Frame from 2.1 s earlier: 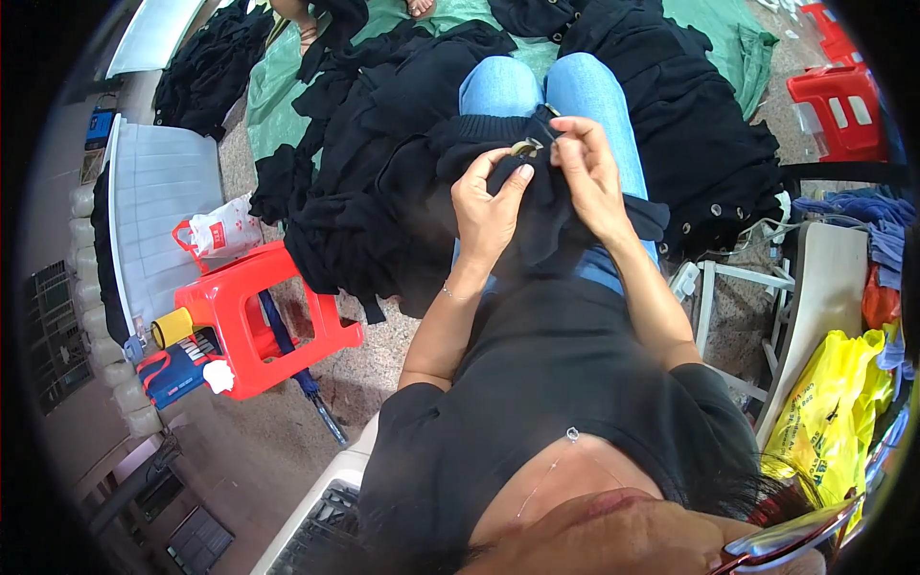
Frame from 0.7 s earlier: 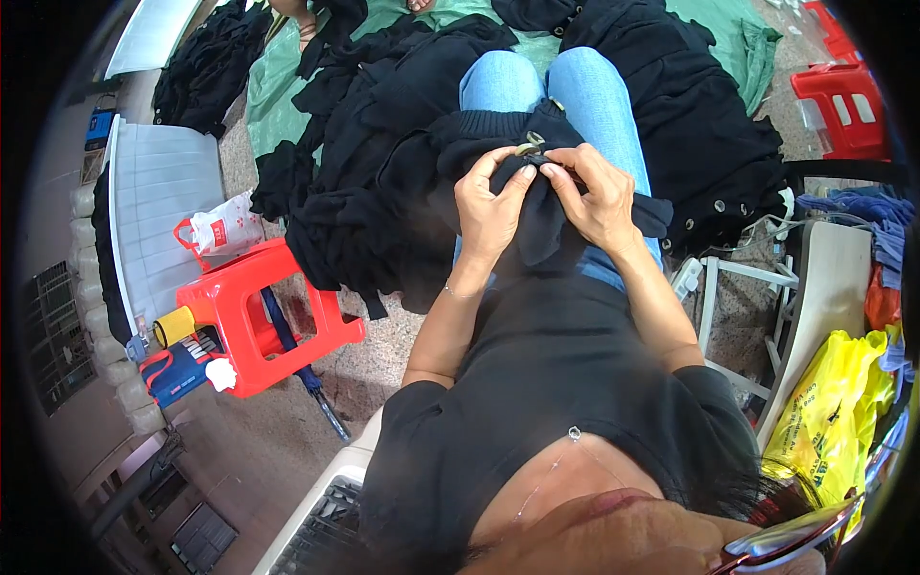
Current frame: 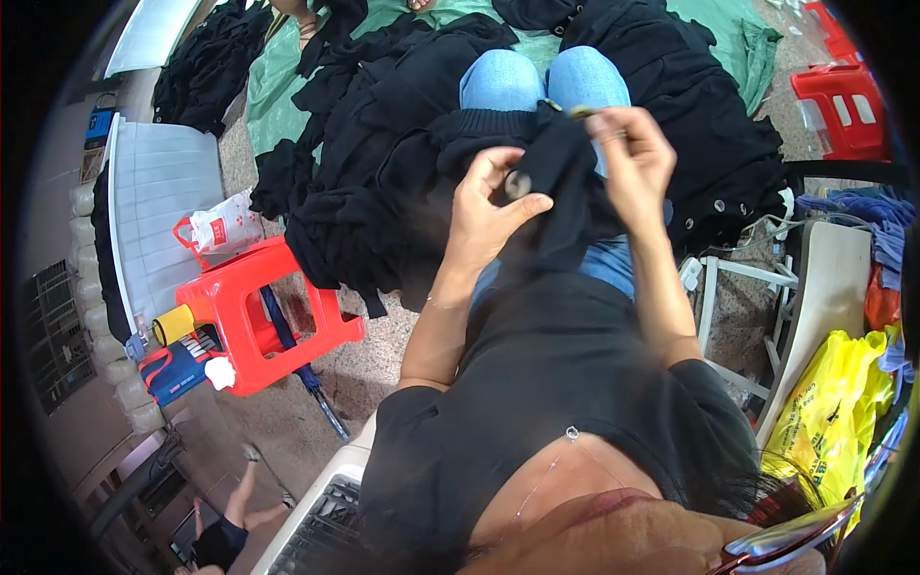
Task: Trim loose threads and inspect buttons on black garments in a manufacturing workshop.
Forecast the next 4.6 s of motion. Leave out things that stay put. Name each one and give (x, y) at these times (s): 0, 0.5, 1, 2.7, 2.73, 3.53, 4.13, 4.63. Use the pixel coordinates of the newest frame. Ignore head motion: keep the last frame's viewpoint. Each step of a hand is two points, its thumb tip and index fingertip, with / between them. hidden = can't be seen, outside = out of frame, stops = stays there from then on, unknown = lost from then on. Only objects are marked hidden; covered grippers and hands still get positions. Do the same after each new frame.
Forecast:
small thread snips: (588, 154) (604, 170) (572, 165) (552, 169) (551, 169) (565, 175) stops
left hand: (547, 196)/(528, 166) (534, 181)/(534, 164) (544, 174)/(531, 156) (535, 172)/(526, 155) (535, 173)/(526, 155) (540, 175)/(531, 158) (540, 225)/(541, 205) (520, 171)/(524, 157)
right hand: (587, 127)/(591, 122) (590, 164)/(581, 142) (547, 164)/(546, 156) (548, 177)/(555, 164) (549, 177)/(556, 164) (551, 169)/(556, 163) (670, 125)/(682, 116) (571, 176)/(556, 143)

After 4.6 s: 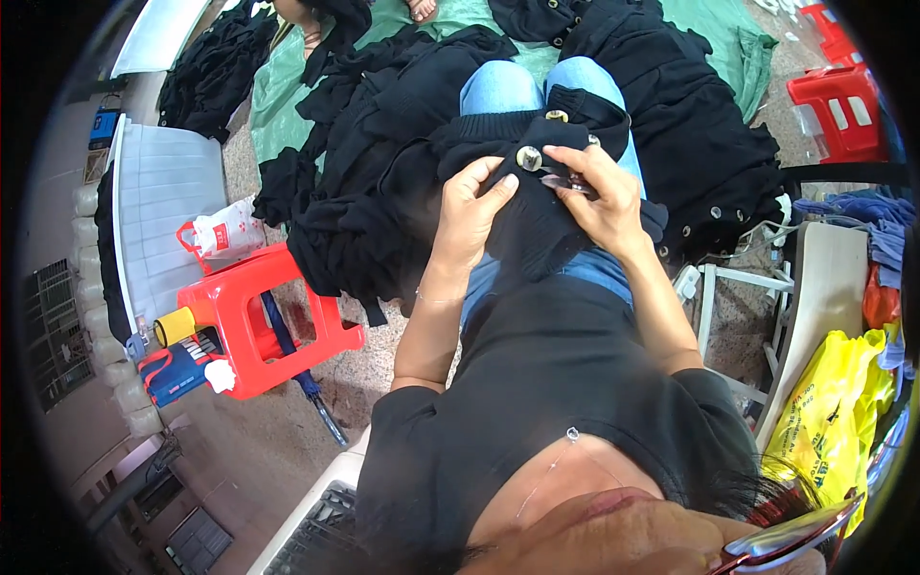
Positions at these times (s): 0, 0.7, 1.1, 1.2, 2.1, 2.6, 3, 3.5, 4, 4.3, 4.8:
black buttoned cardigan: (535, 198) (539, 205) (540, 206) (539, 207) (539, 211) (540, 211) (540, 211) (557, 190) (552, 191) (556, 190) (562, 190)
small thread snips: (566, 183) (554, 172) (563, 160) (558, 155) (546, 177) (544, 178) (543, 180) (609, 147) (595, 146) stops
left hand: (518, 179)/(522, 165) (535, 183)/(517, 157) (532, 184)/(525, 165) (529, 183)/(522, 166) (528, 183)/(520, 165) (526, 184)/(520, 167) (527, 183)/(522, 168) (549, 208)/(531, 177) (533, 196)/(528, 187) (533, 196)/(527, 187) (540, 198)/(522, 175)
right hand: (568, 183)/(553, 150) (548, 171)/(540, 155) (538, 160)/(533, 163) (549, 156)/(541, 149) (546, 182)/(555, 173) (545, 188)/(555, 175) (546, 186)/(552, 178) (581, 140)/(583, 136) (576, 138)/(571, 147) (582, 134)/(578, 140) (575, 146)/(573, 141)

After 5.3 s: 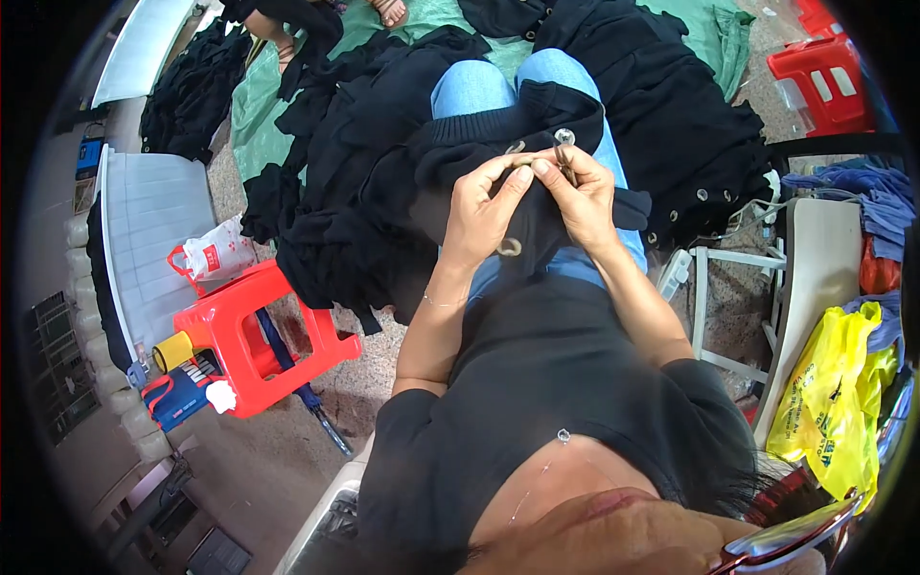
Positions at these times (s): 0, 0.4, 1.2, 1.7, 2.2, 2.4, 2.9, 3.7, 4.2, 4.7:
small thread snips: (563, 161) (565, 167) (538, 174) (536, 174) (560, 168) (565, 173) (576, 169) (545, 184) (544, 197) (563, 163)
left hand: (530, 172)/(535, 160) (524, 181)/(514, 168) (520, 179)/(517, 162) (522, 177)/(514, 162) (522, 177)/(513, 163) (534, 187)/(526, 168) (537, 212)/(509, 164) (505, 182)/(510, 173) (506, 176)/(508, 173) (521, 185)/(517, 168)
right hand: (534, 165)/(526, 159) (540, 160)/(541, 162) (543, 176)/(548, 173) (540, 176)/(546, 174) (559, 164)/(552, 165) (543, 167)/(540, 155) (544, 165)/(533, 124) (546, 185)/(527, 159) (545, 184)/(529, 163) (533, 163)/(525, 160)

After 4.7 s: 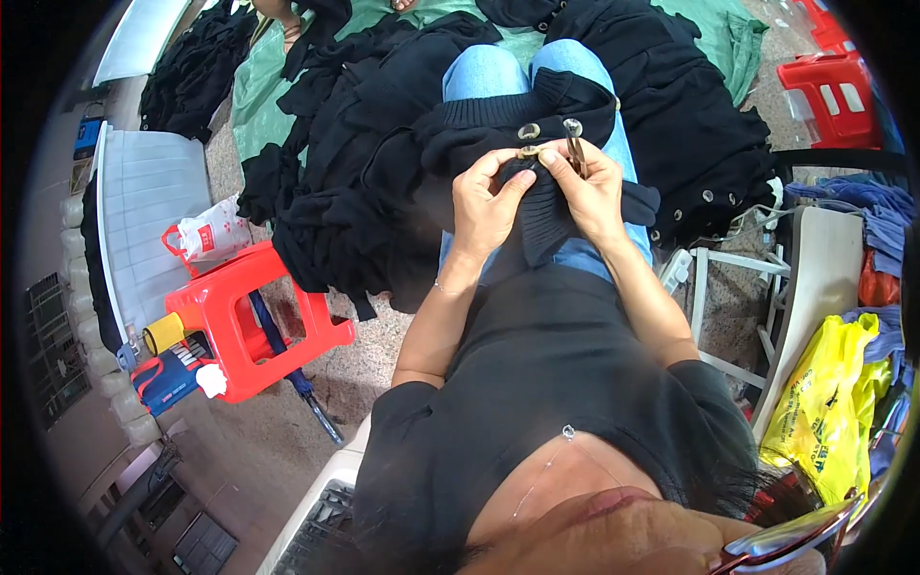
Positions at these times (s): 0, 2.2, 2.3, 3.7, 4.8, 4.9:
black buttoned cardigan: (539, 198) (513, 180) (544, 177) (750, 27) (565, 17) (565, 17)
small thread snips: (576, 154) hidden (786, 170) hidden (590, 132) (606, 136)
left hand: (532, 173)/(529, 155) (622, 273)/(643, 256) (622, 332)/(653, 320) unknown
right hand: (546, 151)/(538, 148) (682, 123)/(680, 108) (764, 139)/(747, 120) (892, 215)/(887, 176) (558, 121)/(550, 132) (577, 121)/(561, 136)

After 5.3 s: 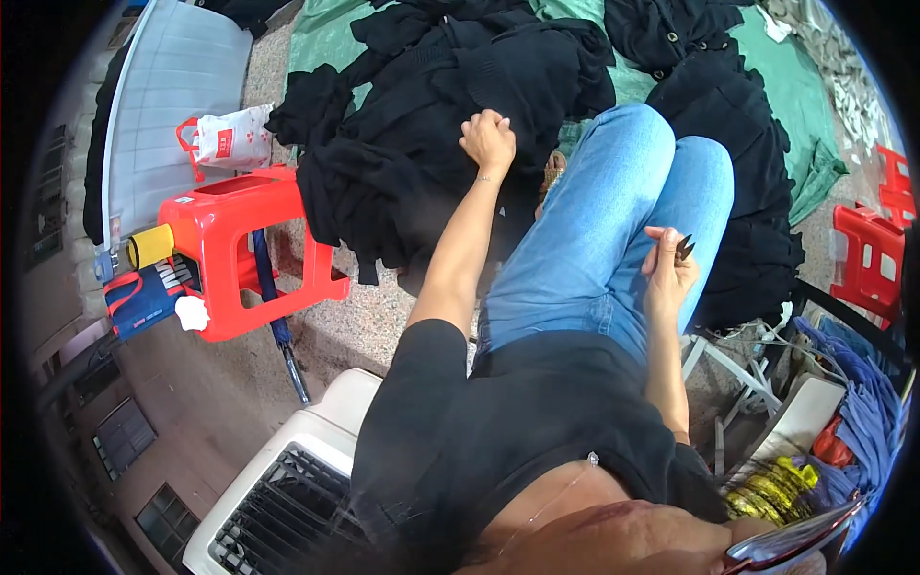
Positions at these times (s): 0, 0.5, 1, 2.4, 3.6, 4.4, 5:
black buttoned cardigan: (482, 101) (603, 201) (723, 238) (612, 265) (608, 217) (608, 216) (622, 213)
small thread snips: (683, 250) (689, 240) hidden hidden (625, 246) (621, 247) (645, 260)
left hand: (505, 121)/(497, 118) (643, 434)/(641, 423) (555, 175)/(564, 155) (561, 216)/(562, 204) (590, 229)/(597, 231) (592, 234)/(599, 234) (610, 249)/(612, 231)
right hand: (670, 229)/(646, 232) (651, 251)/(663, 211) (836, 384)/(839, 367) (651, 333)/(660, 310) (627, 253)/(633, 248) (628, 252)/(632, 248) (628, 247)/(629, 242)

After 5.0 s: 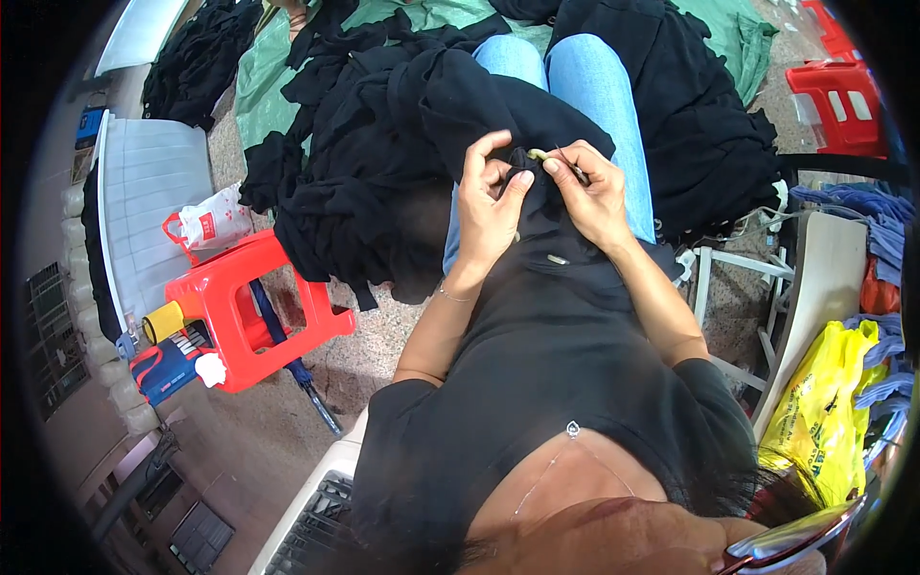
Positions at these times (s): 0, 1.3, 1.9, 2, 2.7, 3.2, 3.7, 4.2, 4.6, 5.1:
black buttoned cardigan: (517, 132) (519, 137) (519, 138) (519, 138) (518, 139) (521, 136) (549, 148) (521, 135) stops
small thread snips: (572, 168) (533, 167) (531, 168) (530, 168) (533, 169) (562, 166) (641, 71) (566, 147) (543, 168) (586, 172)
left hand: (530, 172)/(526, 156) (514, 173)/(520, 161) (515, 173)/(521, 162) (516, 172)/(522, 162) (520, 173)/(522, 163) (541, 183)/(525, 151) (539, 216)/(553, 182) (516, 167)/(519, 155) (518, 170)/(523, 158) (520, 173)/(524, 164)
right hand: (548, 163)/(549, 159) (540, 175)/(545, 163) (541, 177)/(544, 162) (541, 176)/(544, 162) (542, 178)/(547, 162) (543, 162)/(549, 149) (609, 58)/(616, 62) (571, 153)/(572, 135) (552, 178)/(555, 158) (555, 174)/(561, 150)

